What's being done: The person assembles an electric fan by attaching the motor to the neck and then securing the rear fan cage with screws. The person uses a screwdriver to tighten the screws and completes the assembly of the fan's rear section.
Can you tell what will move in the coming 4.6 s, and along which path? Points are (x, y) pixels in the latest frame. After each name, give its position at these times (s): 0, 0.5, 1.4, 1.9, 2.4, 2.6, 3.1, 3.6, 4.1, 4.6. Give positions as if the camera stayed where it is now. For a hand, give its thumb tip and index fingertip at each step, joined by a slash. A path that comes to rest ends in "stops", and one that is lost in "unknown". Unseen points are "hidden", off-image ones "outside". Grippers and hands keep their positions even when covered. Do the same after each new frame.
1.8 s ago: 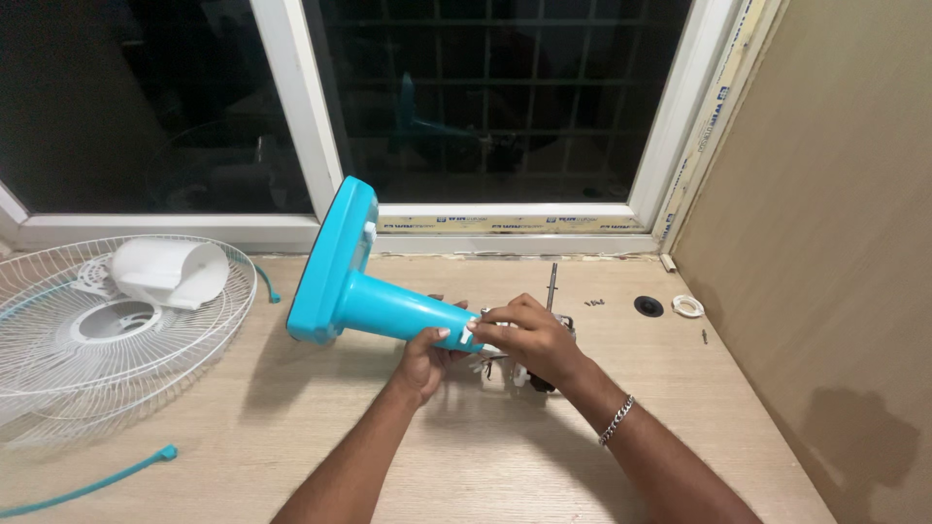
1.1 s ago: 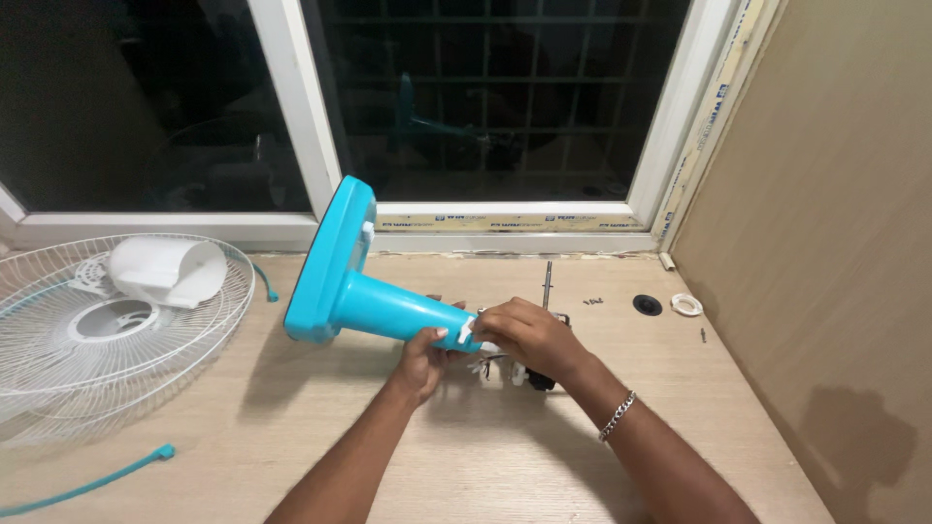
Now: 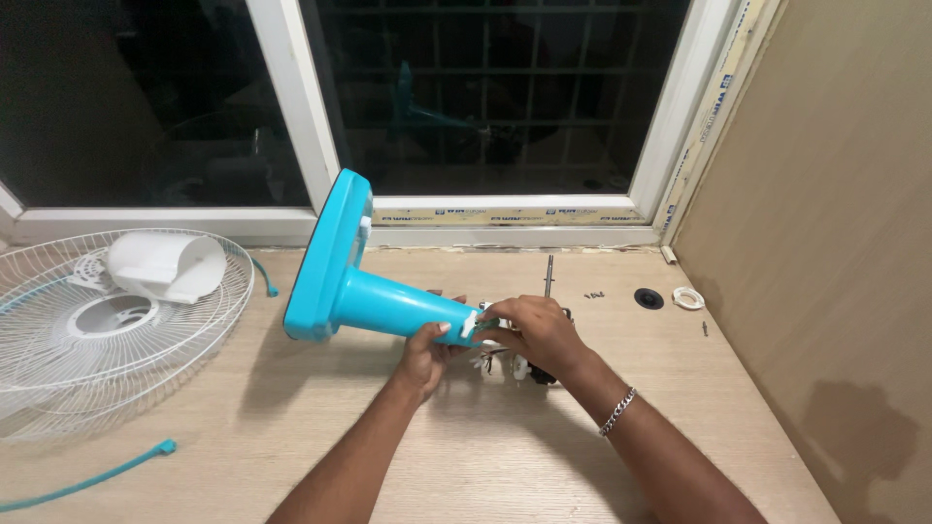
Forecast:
right hand: (480, 337)/(486, 317) (482, 342)/(466, 326) (484, 335)/(482, 316) (494, 335)/(481, 318) (482, 332)/(495, 312) (489, 331)/(490, 309) (490, 333)/(474, 318) (482, 329)/(488, 307) (495, 327)/(477, 312) (495, 338)/(485, 325)

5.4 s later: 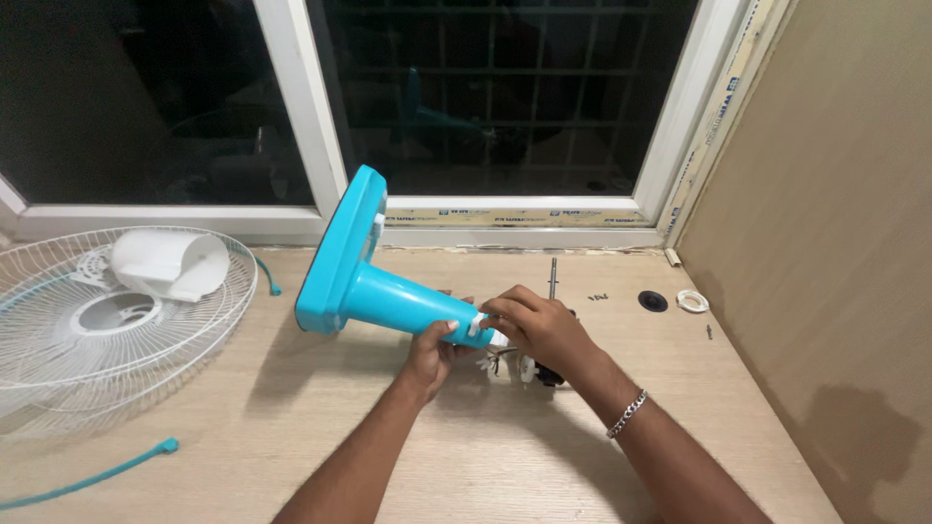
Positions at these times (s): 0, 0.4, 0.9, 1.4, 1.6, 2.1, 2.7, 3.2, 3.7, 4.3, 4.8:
green screwdriver: hidden hidden (500, 317) (498, 315) (498, 313) (557, 256) (629, 318) (629, 328) (629, 339) stops
left hand: (451, 323)/(447, 294) (451, 323)/(447, 295) (452, 323)/(447, 293) (450, 321)/(446, 292) (451, 320)/(447, 291) (451, 317)/(447, 290) (437, 305)/(444, 292) (437, 303)/(453, 296) (435, 308)/(436, 288) (429, 325)/(431, 291) (422, 316)/(425, 274)
right hand: (492, 323)/(486, 307) (495, 329)/(480, 312) (490, 327)/(489, 308) (487, 326)/(495, 308) (488, 323)/(495, 304) (555, 257)/(559, 233) (615, 322)/(624, 309) (595, 300)/(609, 298) (547, 300)/(532, 310) (547, 290)/(530, 301) (556, 285)/(538, 290)

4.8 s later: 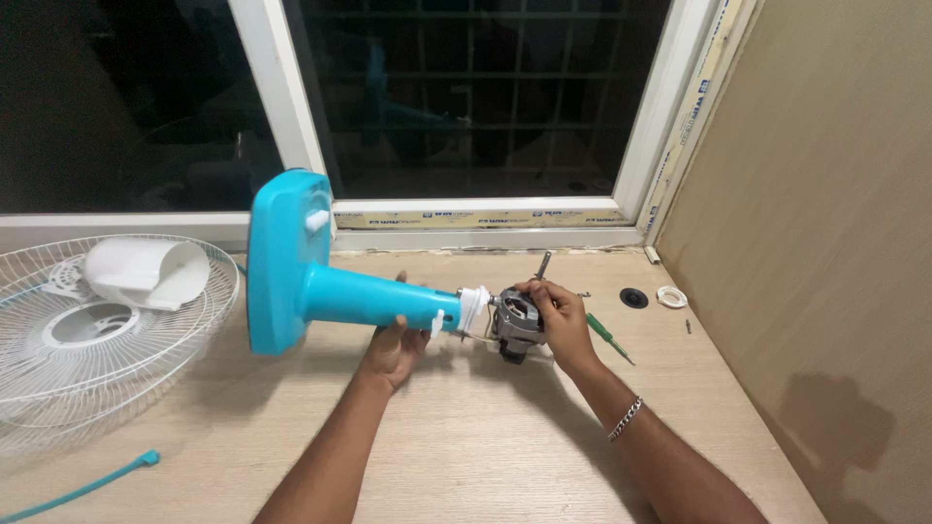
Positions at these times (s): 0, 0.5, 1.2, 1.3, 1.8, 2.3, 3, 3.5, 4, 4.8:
left hand: (403, 318)/(405, 277) (393, 306)/(414, 286) (404, 328)/(400, 304) (402, 330)/(401, 305) (408, 333)/(399, 305) (411, 316)/(413, 302) (411, 309)/(413, 294) (398, 312)/(394, 281) (358, 292)/(373, 285) (403, 291)/(393, 317)
right hand: (535, 285)/(518, 291) (531, 291)/(522, 297) (519, 318)/(516, 322) (520, 318)/(517, 321) (517, 314)/(512, 321) (529, 288)/(511, 304) (539, 287)/(518, 289) (525, 300)/(518, 287) (502, 326)/(492, 304) (501, 329)/(491, 313)

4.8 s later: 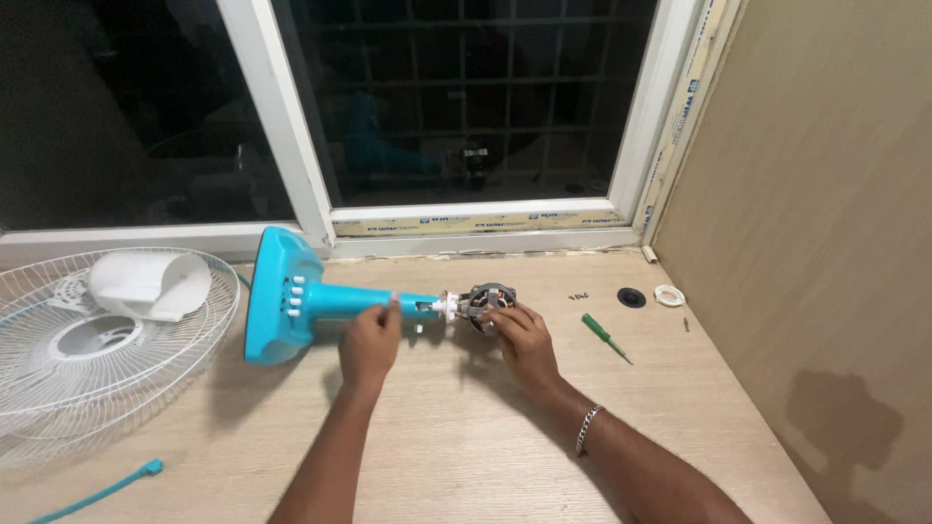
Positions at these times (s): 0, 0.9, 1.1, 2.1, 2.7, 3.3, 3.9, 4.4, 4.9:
turquoise fan stand with motor: (358, 303) (361, 314) (359, 314) (365, 330) stops
white wire fan grille: (96, 344) (96, 344) (96, 344) (89, 343) (84, 355) (103, 366) stops
white plastic motor housing: (149, 284) (149, 284) (149, 284) (149, 284) (141, 332) (87, 407) (103, 408) stops
round white perforated motor cover: (73, 291) (73, 291) (73, 291) (73, 291) (73, 291) (73, 291) (185, 360) (262, 235) (503, 315)
left hand: (400, 297)/(391, 323) (479, 344)/(479, 283) (473, 344)/(474, 294) (119, 422)/(132, 402) (205, 363)/(219, 341) (120, 405)/(118, 378) (182, 362)/(174, 349) (269, 273)/(243, 254) (506, 331)/(503, 301)
right hand: (498, 331)/(487, 316) (503, 331)/(493, 314) (502, 334)/(492, 316) (504, 324)/(495, 310) (504, 327)/(497, 310) (501, 324)/(495, 309) (503, 323)/(499, 306) (504, 319)/(504, 308) (509, 318)/(512, 297)

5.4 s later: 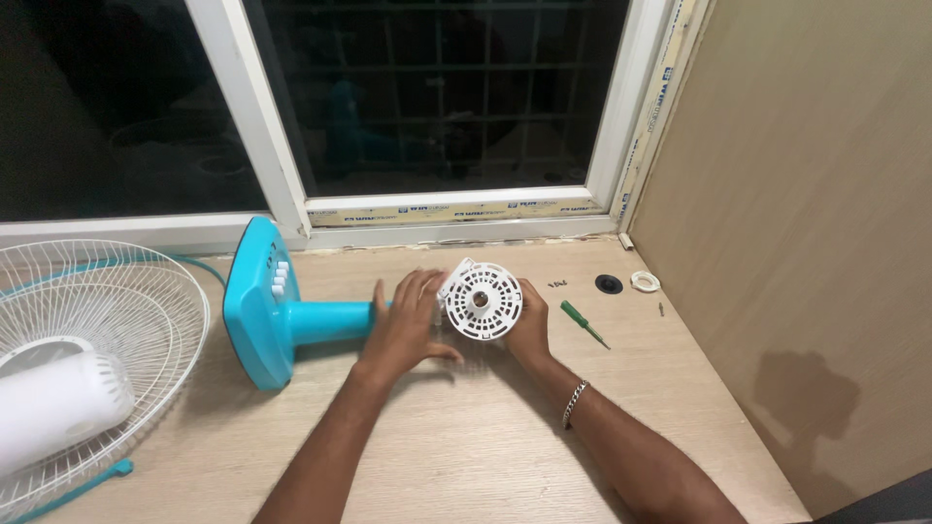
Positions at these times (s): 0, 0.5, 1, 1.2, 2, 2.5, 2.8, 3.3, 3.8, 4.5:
left hand: (459, 359)/(443, 269) (440, 326)/(435, 287) (439, 326)/(430, 292) (439, 326)/(431, 293) (463, 360)/(460, 280) (476, 360)/(476, 289) (477, 321)/(485, 297) (480, 327)/(482, 306) (484, 325)/(479, 299) (480, 320)/(482, 302)
right hand: (490, 304)/(494, 286) (488, 311)/(488, 290) (506, 291)/(506, 279) (513, 295)/(512, 263) (482, 311)/(478, 303) (481, 316)/(480, 304) stops

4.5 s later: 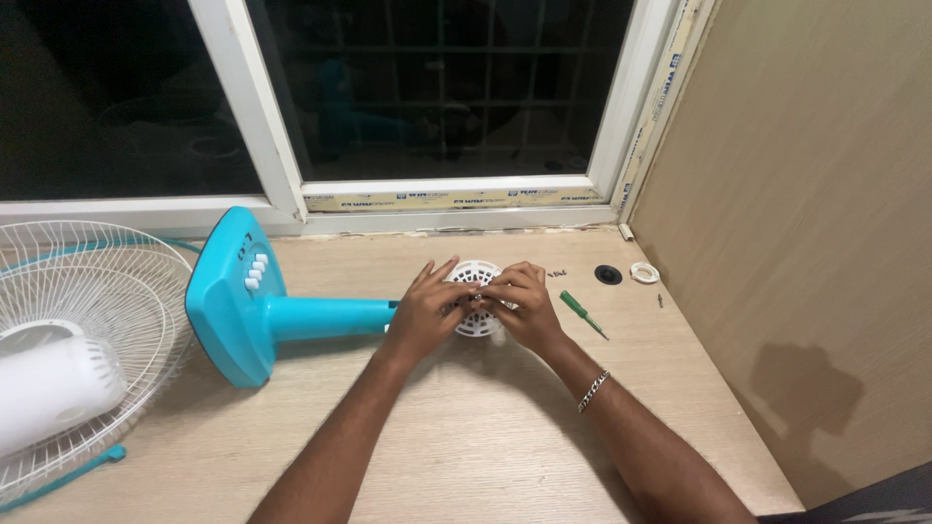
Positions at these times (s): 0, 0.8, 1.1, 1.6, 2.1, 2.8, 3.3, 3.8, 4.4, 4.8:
small dark screw: (564, 272) (564, 272) (564, 272) (564, 272) (564, 272) (564, 272) (564, 272) (559, 270) (535, 275) (516, 279)
right hand: (477, 309)/(477, 292) (476, 310)/(474, 295) (476, 309)/(475, 295) (478, 308)/(476, 296) (479, 308)/(477, 296) (590, 270)/(588, 264) (569, 276)/(563, 267) (567, 272)/(565, 271) (576, 282)/(580, 275) (557, 238)/(557, 236)

